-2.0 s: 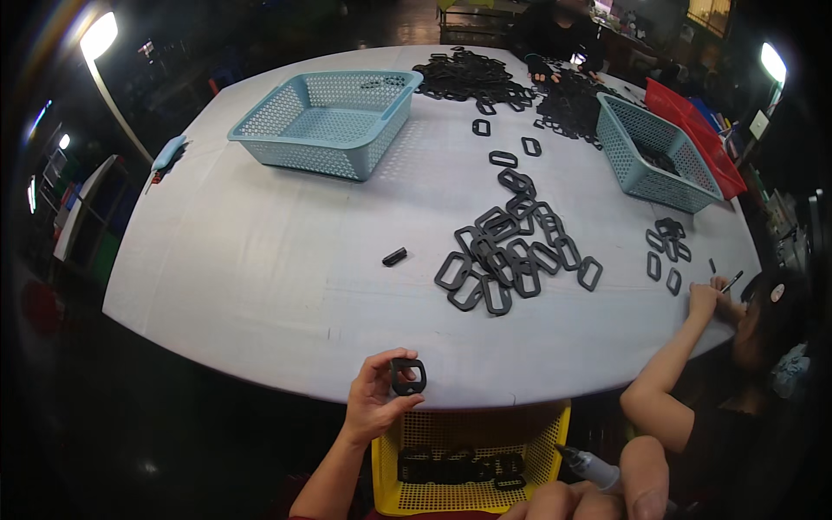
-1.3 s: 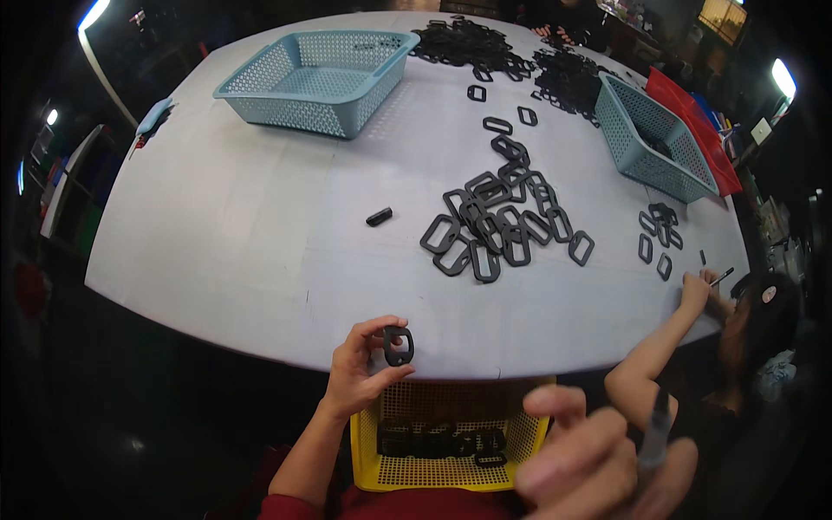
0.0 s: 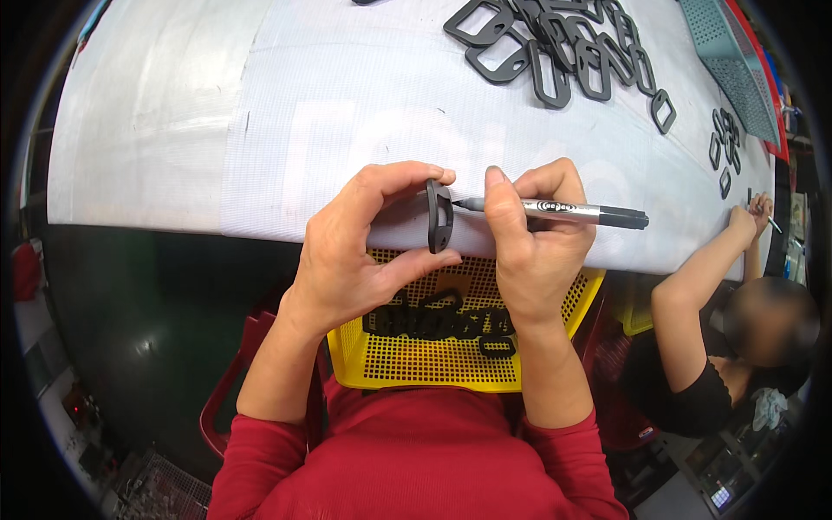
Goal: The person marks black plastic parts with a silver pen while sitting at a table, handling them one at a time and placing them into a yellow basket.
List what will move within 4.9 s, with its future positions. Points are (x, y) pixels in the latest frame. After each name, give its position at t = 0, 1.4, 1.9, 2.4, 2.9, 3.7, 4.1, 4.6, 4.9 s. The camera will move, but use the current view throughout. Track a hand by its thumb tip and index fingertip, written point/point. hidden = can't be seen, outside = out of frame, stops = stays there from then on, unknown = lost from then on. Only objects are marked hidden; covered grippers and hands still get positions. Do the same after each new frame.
silver marker pen: (553, 211) (616, 199) (580, 204) (542, 205) (537, 203) (535, 266) (580, 221) (580, 202) (546, 209)
black plastic buckle part: (439, 216) (494, 202) (417, 202) (423, 209) (424, 211) (398, 190) (433, 178) (414, 197) (423, 210)
left hand: (452, 253)/(434, 174) (437, 224)/(438, 122) (437, 243)/(411, 146) (438, 247)/(415, 164) (438, 248)/(417, 165) (413, 221)/(391, 130) (416, 234)/(398, 119) (428, 243)/(420, 154) (429, 243)/(421, 165)
right hand: (489, 175)/(517, 206) (539, 181)/(553, 148) (521, 167)/(515, 159) (473, 170)/(501, 203) (468, 171)/(497, 203) (461, 252)/(497, 221) (493, 189)/(522, 166) (515, 171)/(511, 155) (483, 178)/(501, 206)

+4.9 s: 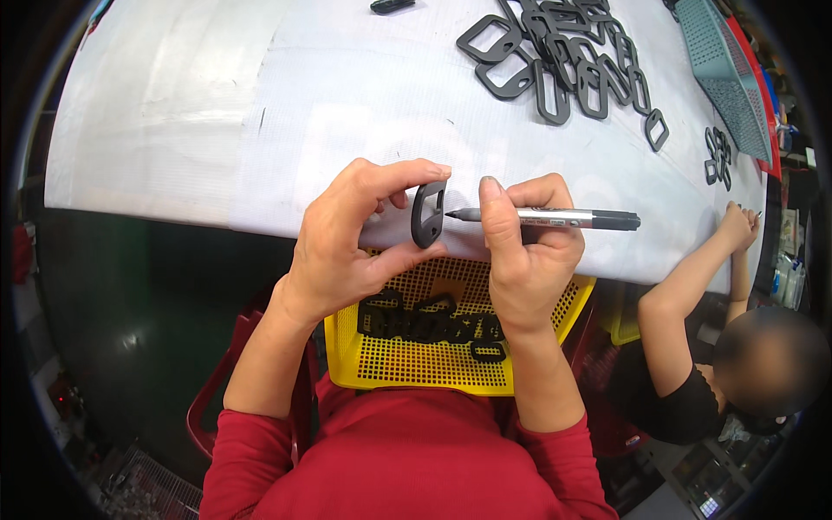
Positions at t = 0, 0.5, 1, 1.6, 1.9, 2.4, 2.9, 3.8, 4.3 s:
silver marker pen: (543, 217) (536, 213) (536, 213) (575, 218) (542, 222) (542, 228) (530, 224) (580, 211) (520, 59)
black plastic buckle part: (429, 213) (432, 216) (433, 218) (457, 241) (448, 238) (425, 223) (425, 228) (428, 271) hidden
left hand: (432, 245)/(432, 171) (436, 245)/(436, 173) (433, 244)/(437, 175) (425, 245)/(457, 140) (473, 277)/(463, 169) (439, 254)/(422, 185) (441, 259)/(426, 193) (433, 309)/(442, 238) (421, 260)/(434, 238)
right hand: (487, 186)/(502, 213) (481, 182)/(497, 210) (481, 184)/(496, 210) (487, 222)/(494, 200) (496, 178)/(486, 156) (481, 191)/(503, 226) (469, 191)/(490, 224) (547, 158)/(544, 158) (527, 53)/(501, 36)

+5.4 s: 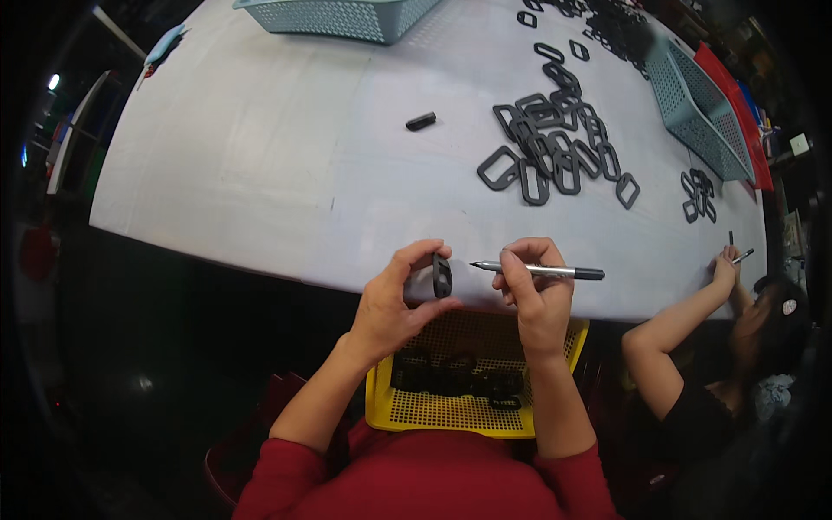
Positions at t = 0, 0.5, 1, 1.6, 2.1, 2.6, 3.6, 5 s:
silver marker pen: (538, 270) (515, 275) (514, 274) (517, 276) (539, 271) (533, 276) (517, 279) (531, 279)
black plastic buckle part: (442, 276) (438, 284) (441, 285) (440, 284) (461, 284) (446, 277) stops
left hand: (454, 303)/(438, 243) (454, 315)/(432, 254) (455, 317)/(434, 255) (454, 316)/(435, 255) (435, 290)/(445, 230) (457, 306)/(444, 241) stops
right hand: (504, 255)/(505, 257) (476, 255)/(491, 278) (474, 255)/(489, 278) (482, 257)/(496, 278) (485, 277)/(491, 255) (492, 255)/(496, 237) (477, 260)/(493, 279) (491, 265)/(496, 247)

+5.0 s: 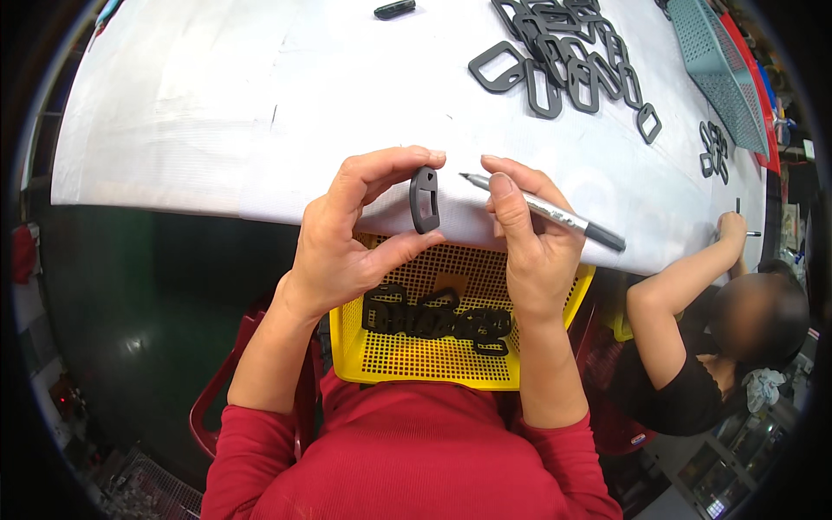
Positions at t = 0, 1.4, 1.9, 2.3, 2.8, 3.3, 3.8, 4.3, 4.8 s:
silver marker pen: (543, 208) (524, 213) (526, 226) (553, 189) (548, 192) (524, 208) (523, 208) (552, 216) (528, 102)
black plastic buckle part: (424, 200) hidden (440, 222) (470, 181) (424, 203) (422, 206) (423, 209) (423, 211) hidden
right hand: (491, 184)/(497, 161) (469, 191)/(486, 213) (472, 220)/(478, 185) (513, 174)/(520, 151) (503, 169)/(504, 163) (468, 182)/(488, 207) (465, 183)/(485, 208) (519, 187)/(530, 192) (534, 85)/(507, 66)

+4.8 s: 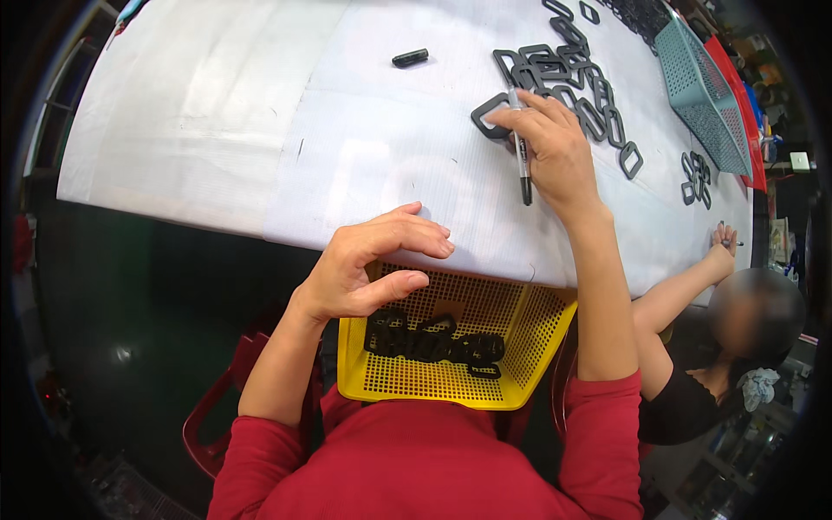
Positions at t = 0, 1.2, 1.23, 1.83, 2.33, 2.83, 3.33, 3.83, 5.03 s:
silver marker pen: (520, 146) (538, 223) (533, 226) (526, 243) (523, 240) (522, 242) (542, 244) (539, 236) (516, 231)
black plastic buckle part: (494, 116) (432, 240) (432, 240) (436, 238) (438, 239) (438, 241) (452, 261) (440, 233) (430, 241)
left hand: (423, 284)/(436, 256) (434, 270)/(430, 209) (434, 270)/(432, 210) (439, 269)/(438, 209) (442, 270)/(438, 209) (442, 270)/(439, 211) (437, 256)/(464, 225) (456, 275)/(444, 191) (444, 278)/(433, 205)
right hand: (526, 130)/(503, 115) (521, 200)/(500, 199) (511, 205)/(496, 206) (476, 216)/(492, 242) (473, 216)/(491, 242) (473, 219)/(490, 243) (484, 248)/(494, 225) (513, 201)/(495, 186) (466, 209)/(480, 233)

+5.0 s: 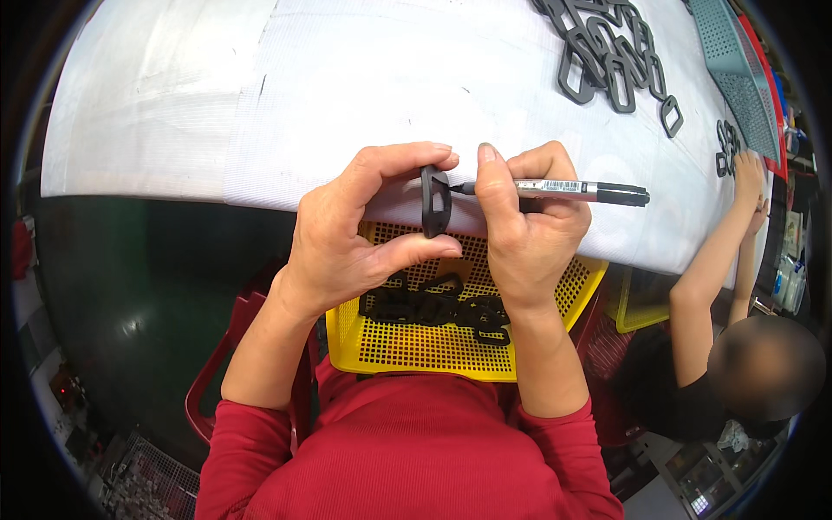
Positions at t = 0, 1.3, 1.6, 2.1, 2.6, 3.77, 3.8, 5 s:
silver marker pen: (550, 190) (579, 200) (562, 195) (544, 204) (544, 203) (560, 189) (563, 189) (548, 210)
black plastic buckle part: (435, 200) (448, 189) (430, 194) (433, 207) (433, 209) (451, 193) (446, 194) (436, 216)
left hand: (453, 246)/(439, 149) (475, 257)/(458, 119) (445, 232)/(437, 144) (441, 239)/(436, 162) (437, 240)/(436, 162) (472, 240)/(472, 124) (468, 239)/(463, 120) (439, 234)/(454, 166)
right hand: (484, 155)/(502, 188) (538, 164)/(526, 149) (507, 165)/(528, 193) (483, 170)/(503, 201) (480, 172)/(503, 201) (514, 155)/(501, 124) (516, 154)/(504, 125) (495, 174)/(514, 205)

